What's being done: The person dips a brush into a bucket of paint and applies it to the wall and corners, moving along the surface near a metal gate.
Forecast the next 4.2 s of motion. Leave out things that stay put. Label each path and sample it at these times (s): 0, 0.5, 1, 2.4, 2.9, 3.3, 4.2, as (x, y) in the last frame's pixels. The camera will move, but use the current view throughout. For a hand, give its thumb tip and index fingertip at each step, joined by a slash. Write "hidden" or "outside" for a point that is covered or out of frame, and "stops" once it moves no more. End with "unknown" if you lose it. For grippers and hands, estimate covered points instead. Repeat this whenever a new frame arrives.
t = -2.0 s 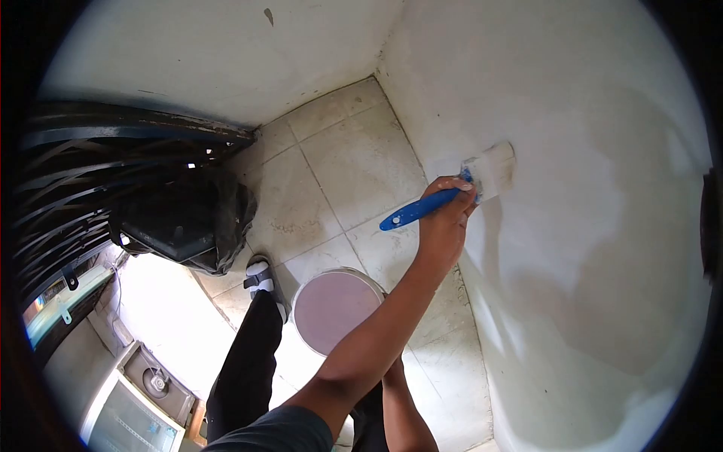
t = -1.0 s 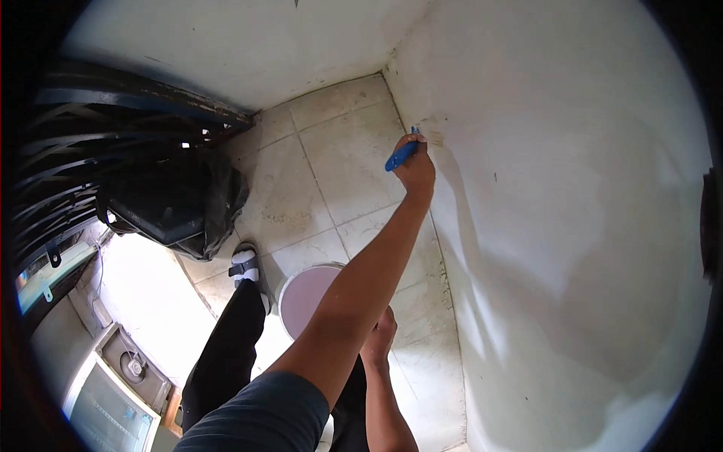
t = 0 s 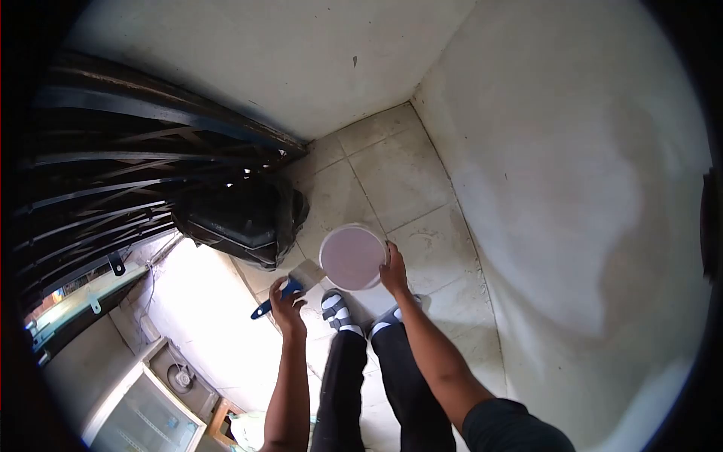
blue-handled paint brush: (288, 290) (296, 306) (346, 227) (388, 215) (419, 176) (412, 167) (427, 163)
plastic paint bucket: (354, 258) (349, 240) stops
left hand: (279, 287)/(285, 277) (290, 305)/(294, 302) (346, 230)/(345, 222) (375, 223)/(375, 217) (419, 176)/(417, 173) (409, 169)/(407, 166) (427, 162)/(424, 160)
right hand: (384, 262)/(389, 241) (396, 259)/(399, 239) (403, 342)/(395, 335) (413, 336)/(404, 331) (410, 362)/(415, 359) (395, 373)/(392, 368) (406, 364)/(406, 355)

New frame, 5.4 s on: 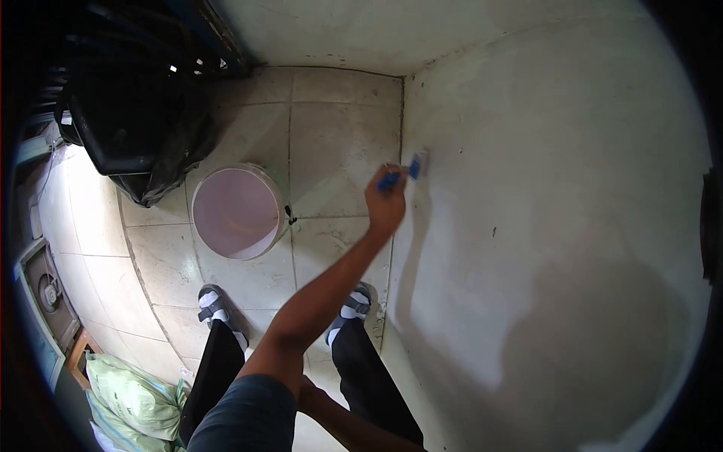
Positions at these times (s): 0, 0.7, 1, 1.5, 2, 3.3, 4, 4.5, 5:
blue-handled paint brush: (403, 174) (408, 210) (384, 197) (397, 212) (415, 193) (236, 207) (354, 117) (385, 108) (397, 105)
left hand: (402, 176)/(401, 174) (407, 216)/(405, 216) (385, 193)/(383, 191) (386, 211)/(381, 208) (397, 191)/(389, 178) (242, 212)/(244, 202) (334, 108)/(339, 108) (381, 98)/(380, 98) (393, 97)/(391, 97)
right hand: (265, 399)/(266, 383) (265, 406)/(269, 392) (264, 405)/(265, 390) (255, 410)/(258, 401) (257, 396)/(257, 385) (257, 378)/(266, 380) (255, 393)/(256, 390) (248, 395)/(251, 381) unknown

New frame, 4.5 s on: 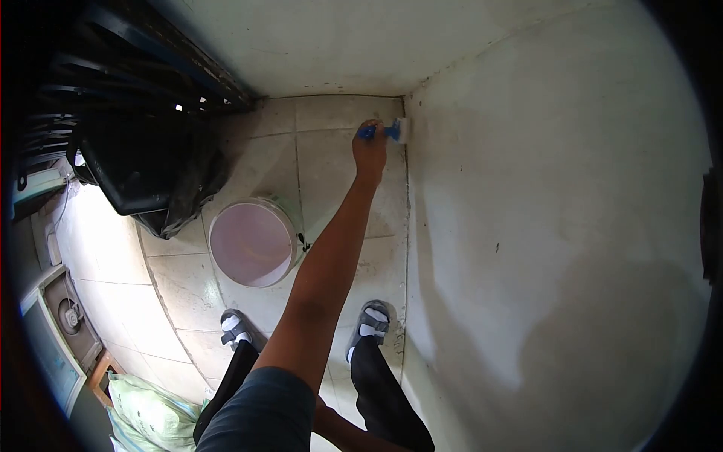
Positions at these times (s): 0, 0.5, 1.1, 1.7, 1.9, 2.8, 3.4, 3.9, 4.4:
blue-handled paint brush: (384, 132) (394, 129) (385, 147) (415, 141) (431, 132) (381, 132) (378, 126) (192, 267) (230, 196)
plastic paint bucket: (254, 242) (254, 242) (254, 242) (254, 242) (254, 242) (254, 242) (254, 242) (253, 238) (233, 215)
left hand: (379, 123)/(379, 123) (390, 121)/(388, 121) (382, 144)/(381, 144) (403, 130)/(395, 129) (405, 120)/(398, 118) (380, 126)/(379, 125) (374, 120)/(367, 117) (172, 268)/(175, 262) (228, 201)/(229, 191)

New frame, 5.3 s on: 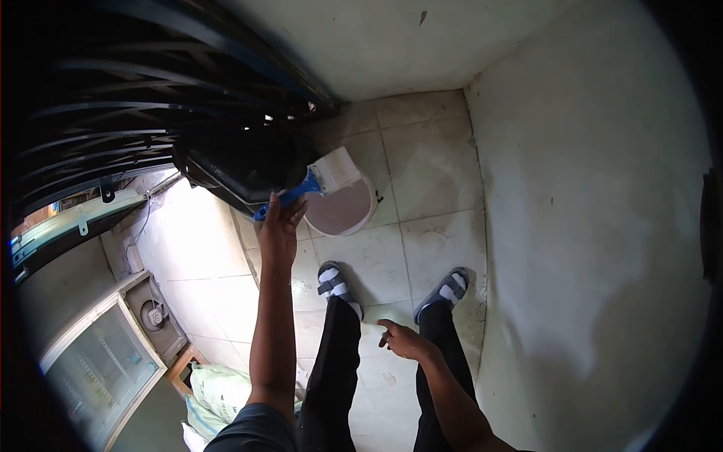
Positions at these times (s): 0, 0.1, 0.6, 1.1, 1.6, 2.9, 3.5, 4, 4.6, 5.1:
blue-handled paint brush: (308, 185) (330, 168) (444, 105) (446, 104) (491, 59) (452, 107) (475, 120) (429, 227) (216, 399) (198, 416)
plastic paint bucket: (340, 206) (340, 206) (340, 206) (340, 206) (340, 206) (340, 206) (340, 206) (340, 206) (341, 204) (375, 366)
left hand: (278, 195)/(287, 191) (293, 179)/(306, 177) (437, 101)/(437, 100) (440, 102)/(439, 100) (474, 56)/(475, 54) (442, 106)/(440, 105) (462, 123)/(463, 122) (397, 229)/(398, 223) (187, 402)/(200, 409) unknown
right hand: (385, 338)/(377, 327) (383, 330)/(379, 315) (380, 331)/(377, 321) (394, 322)/(395, 324) (398, 324)/(400, 325) (400, 322)/(401, 321) (391, 329)/(388, 328) (390, 296)/(392, 280) (363, 220)/(378, 205) unknown

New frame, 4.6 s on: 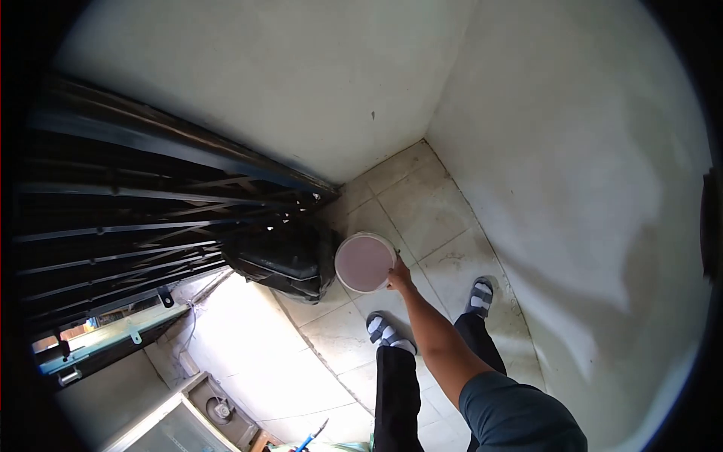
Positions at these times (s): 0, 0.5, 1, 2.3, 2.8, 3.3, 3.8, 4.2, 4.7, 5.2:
blue-handled paint brush: (311, 438) outside outside hidden hidden hidden hidden hidden hidden hidden
plastic paint bucket: (366, 262) (432, 363) outside hidden hidden hidden hidden hidden hidden hidden

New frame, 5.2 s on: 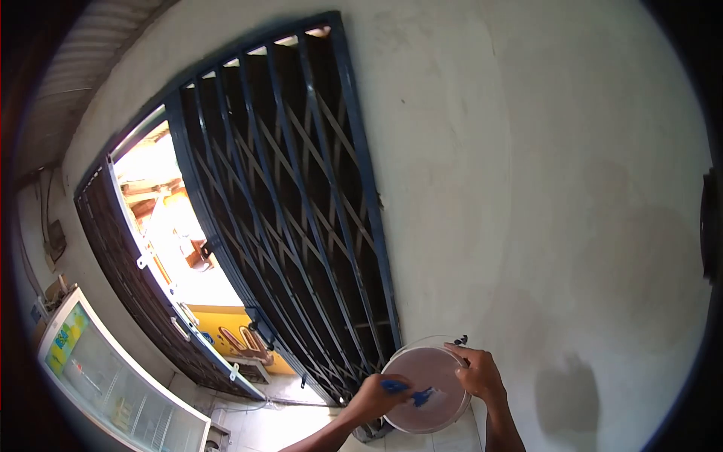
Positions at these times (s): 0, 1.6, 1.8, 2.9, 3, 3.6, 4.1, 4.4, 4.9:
blue-handled paint brush: (411, 393) (323, 409) (333, 402) (361, 65) (367, 62) (354, 15) (362, 37) (367, 50) (396, 153)
plastic paint bucket: (425, 389) (342, 393) (364, 387) (442, 345) (442, 341) (441, 328) (446, 335) (449, 340) (454, 344)
left hand: (407, 392)/(407, 388) (296, 410)/(304, 412) (309, 406)/(319, 409) (361, 66)/(364, 60) (367, 63)/(371, 57) (359, 19)/(359, 18) unknown
right hand: (461, 371)/(449, 347) (373, 385)/(366, 369) (395, 380)/(390, 365) (474, 350)/(468, 334) (473, 349)/(468, 333) (469, 345)/(464, 331) unknown

